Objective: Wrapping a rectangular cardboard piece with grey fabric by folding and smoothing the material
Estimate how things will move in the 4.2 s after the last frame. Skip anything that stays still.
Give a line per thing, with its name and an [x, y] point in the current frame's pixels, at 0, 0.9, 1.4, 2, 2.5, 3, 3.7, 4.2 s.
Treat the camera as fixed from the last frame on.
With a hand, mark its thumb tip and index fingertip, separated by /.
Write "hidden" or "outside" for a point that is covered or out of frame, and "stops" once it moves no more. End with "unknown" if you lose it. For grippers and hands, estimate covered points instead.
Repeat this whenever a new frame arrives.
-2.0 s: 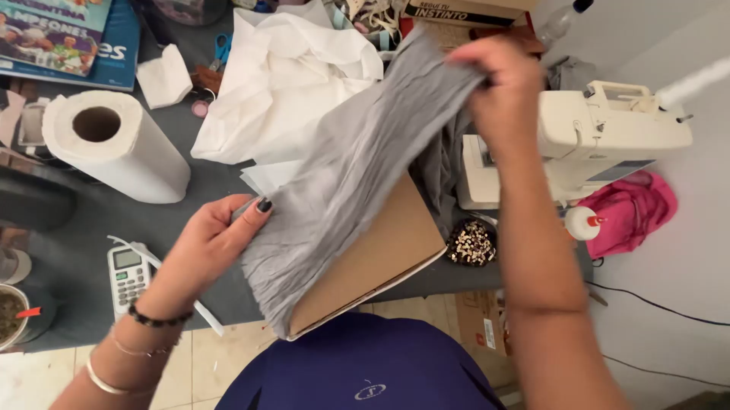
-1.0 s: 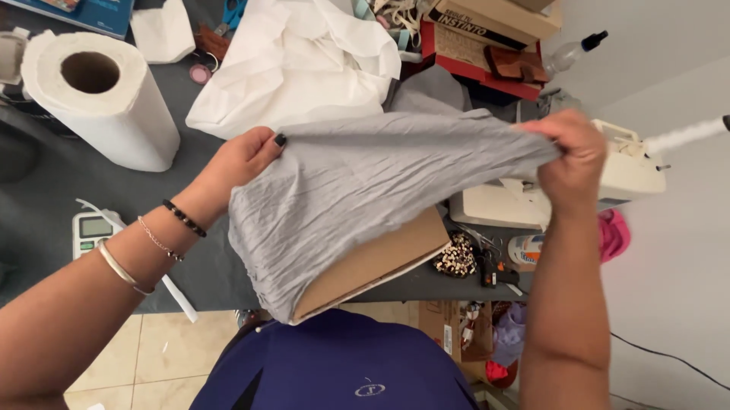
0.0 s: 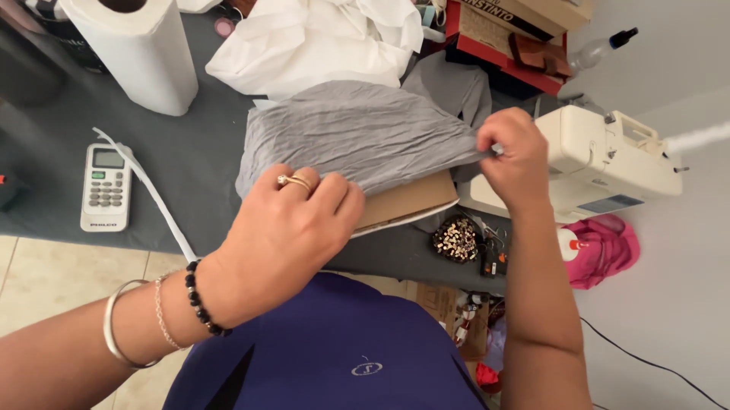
grey crinkled fabric: [359, 137] [335, 143] [326, 145] [313, 162] [336, 168] [333, 169] [331, 166] [338, 157]
rectangular cardboard piece: [405, 200] [405, 200] [341, 226] [349, 223] [352, 235] [355, 240] [358, 245] [377, 243]
left hand: [316, 189]/[329, 216] [301, 212]/[314, 209] [295, 222]/[311, 189] [291, 233]/[299, 242] [307, 248]/[313, 245] [287, 264]/[305, 247] [300, 258]/[299, 242] [345, 226]/[348, 224]
right hand: [493, 160]/[484, 151] [372, 173]/[358, 174] [330, 205]/[329, 199] [343, 200]/[342, 203] [365, 213]/[367, 217] [374, 217]/[365, 229] [394, 222]/[387, 217] [387, 233]/[388, 220]

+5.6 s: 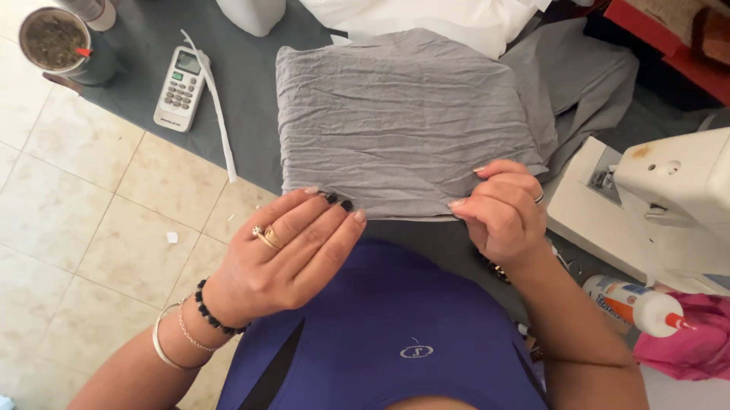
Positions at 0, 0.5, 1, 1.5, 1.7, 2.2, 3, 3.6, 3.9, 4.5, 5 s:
grey crinkled fabric: [405, 128] [348, 136] [335, 130] [312, 129] [366, 110] [378, 111] [376, 118] [377, 118] [378, 121] [371, 122] [371, 122]
rectangular cardboard piece: [405, 218] [442, 210] [408, 200] [406, 201] [350, 210] [470, 190] [354, 214] [372, 214] [350, 217] [340, 217] [411, 198]
left hand: [351, 225]/[358, 219] [362, 226]/[372, 210] [347, 222]/[350, 204] [337, 230]/[346, 212] [326, 239]/[327, 240] [310, 233]/[307, 236] [298, 226]/[300, 212] [326, 211]/[328, 217] [294, 240]/[295, 241] [262, 223]/[283, 207] [300, 229]/[318, 209]
right hand: [466, 203]/[461, 203] [367, 105]/[344, 81] [296, 24]/[313, 32] [342, 103]/[326, 99] [371, 202]/[356, 189] [338, 193]/[335, 191] [408, 203]/[406, 200] [414, 208]/[410, 195] [401, 196]/[402, 203] [403, 197]/[395, 205] [417, 202]/[413, 202]

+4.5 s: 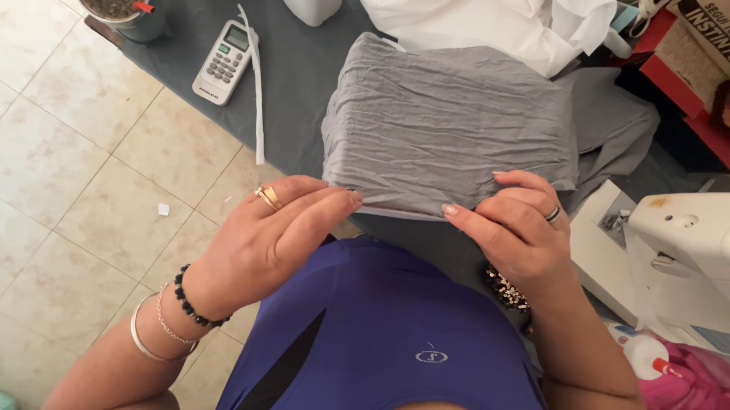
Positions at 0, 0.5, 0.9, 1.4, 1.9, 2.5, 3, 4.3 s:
grey crinkled fabric: [449, 128] [448, 128] [462, 128] [488, 140] [485, 139] [475, 141] [469, 137] [473, 134]
rectangular cardboard piece: [399, 214] [477, 207] [550, 201] [497, 224] [504, 227] [509, 231] hidden hidden
left hand: [324, 207]/[352, 195] [364, 219]/[388, 203] [401, 220]/[419, 205] [467, 228]/[486, 214] [458, 222]/[478, 217] [453, 219]/[477, 217] [499, 230]/[505, 219] [488, 221]/[496, 219]
right hand: [459, 205]/[450, 211] [469, 213]/[465, 212] [457, 223]/[456, 211] [514, 197]/[501, 201] [536, 202]/[528, 202] [571, 216]/[563, 225] [544, 219]/[545, 225] [541, 210]/[542, 219]

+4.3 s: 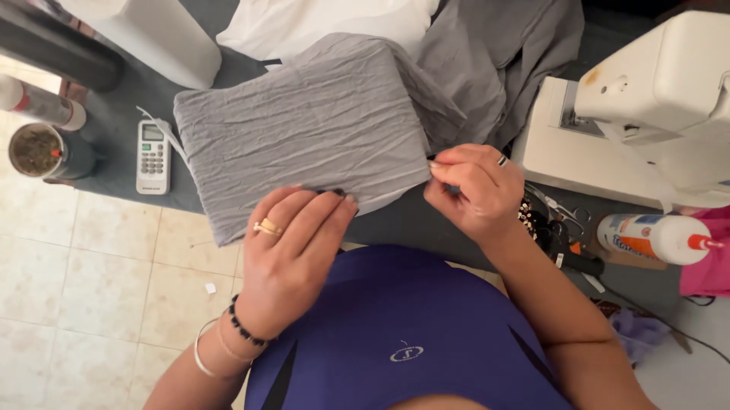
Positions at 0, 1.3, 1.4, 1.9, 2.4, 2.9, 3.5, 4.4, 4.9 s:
grey crinkled fabric: [306, 134] [293, 135] [293, 136] [327, 114] [317, 123] [287, 149] [305, 153] [308, 151] [291, 150]
left hand: [339, 210]/[352, 203] [419, 182]/[440, 166] [423, 187]/[443, 169] [439, 169]/[437, 174] [429, 172]/[438, 173] [414, 196]/[439, 172] [407, 206]/[428, 175] [403, 199]/[422, 173] [412, 197]/[439, 172]
right hand: [438, 160]/[437, 170] [426, 170]/[440, 173] [429, 174]/[443, 181] [545, 215]/[537, 202] [528, 225]/[528, 213] [557, 224]/[555, 221] [450, 159]/[449, 157] [436, 169]/[435, 167] [553, 194]/[555, 180]

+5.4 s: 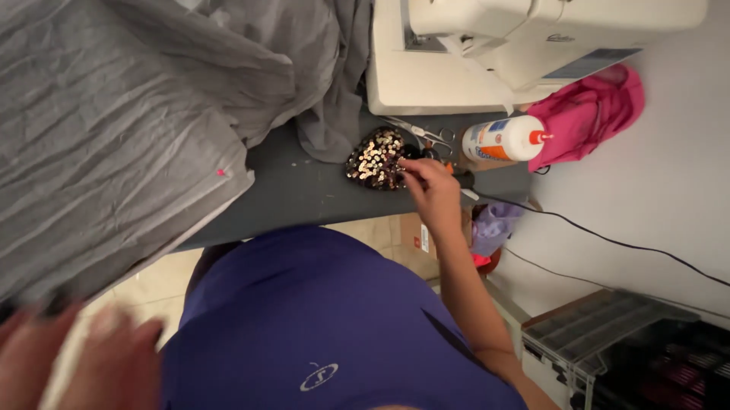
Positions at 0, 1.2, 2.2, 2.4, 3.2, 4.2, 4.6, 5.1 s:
grey crinkled fabric: [103, 148] [128, 145] [104, 162] [89, 163] [74, 171] [55, 169] [86, 163] [91, 153]
rectangular cardboard piece: [211, 216] [257, 216] [293, 181] [288, 175] [274, 185] [256, 201] [255, 197] [243, 199]
right hand: [404, 175]/[401, 166] [198, 257]/[172, 243] [303, 215]/[321, 242] outside outside [303, 183]/[297, 179] [271, 153]/[273, 132] [275, 130]/[261, 126]

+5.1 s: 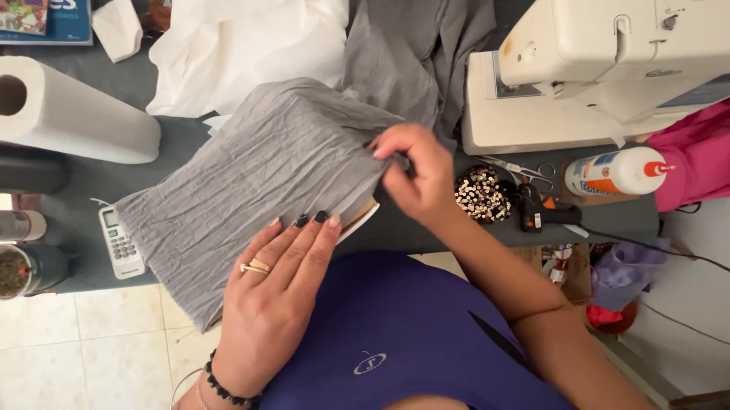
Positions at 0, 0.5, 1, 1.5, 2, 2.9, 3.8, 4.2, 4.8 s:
grey crinkled fabric: [262, 182] [251, 191] [231, 197] [215, 203] [199, 207] [231, 214] [247, 213] [242, 214] [236, 208]
rectangular cardboard piece: [359, 216] [355, 214] [344, 217] [323, 226] [195, 318] [292, 272] [319, 265] [327, 257] hidden
left hand: [318, 253]/[334, 222] [317, 250]/[331, 222] [326, 240]/[320, 212] [303, 225]/[308, 209] [284, 227]/[284, 220] [200, 325]/[201, 318] [237, 317]/[229, 311] [245, 297]/[255, 301] [273, 281]/[274, 283]
right hand: [390, 159]/[381, 156] [360, 154]/[353, 169] [385, 168]/[361, 176] [331, 215]/[322, 196] [284, 221]/[292, 201] [374, 196]/[375, 195] [403, 195]/[403, 197] [393, 203]/[397, 194] [384, 213]/[390, 204]

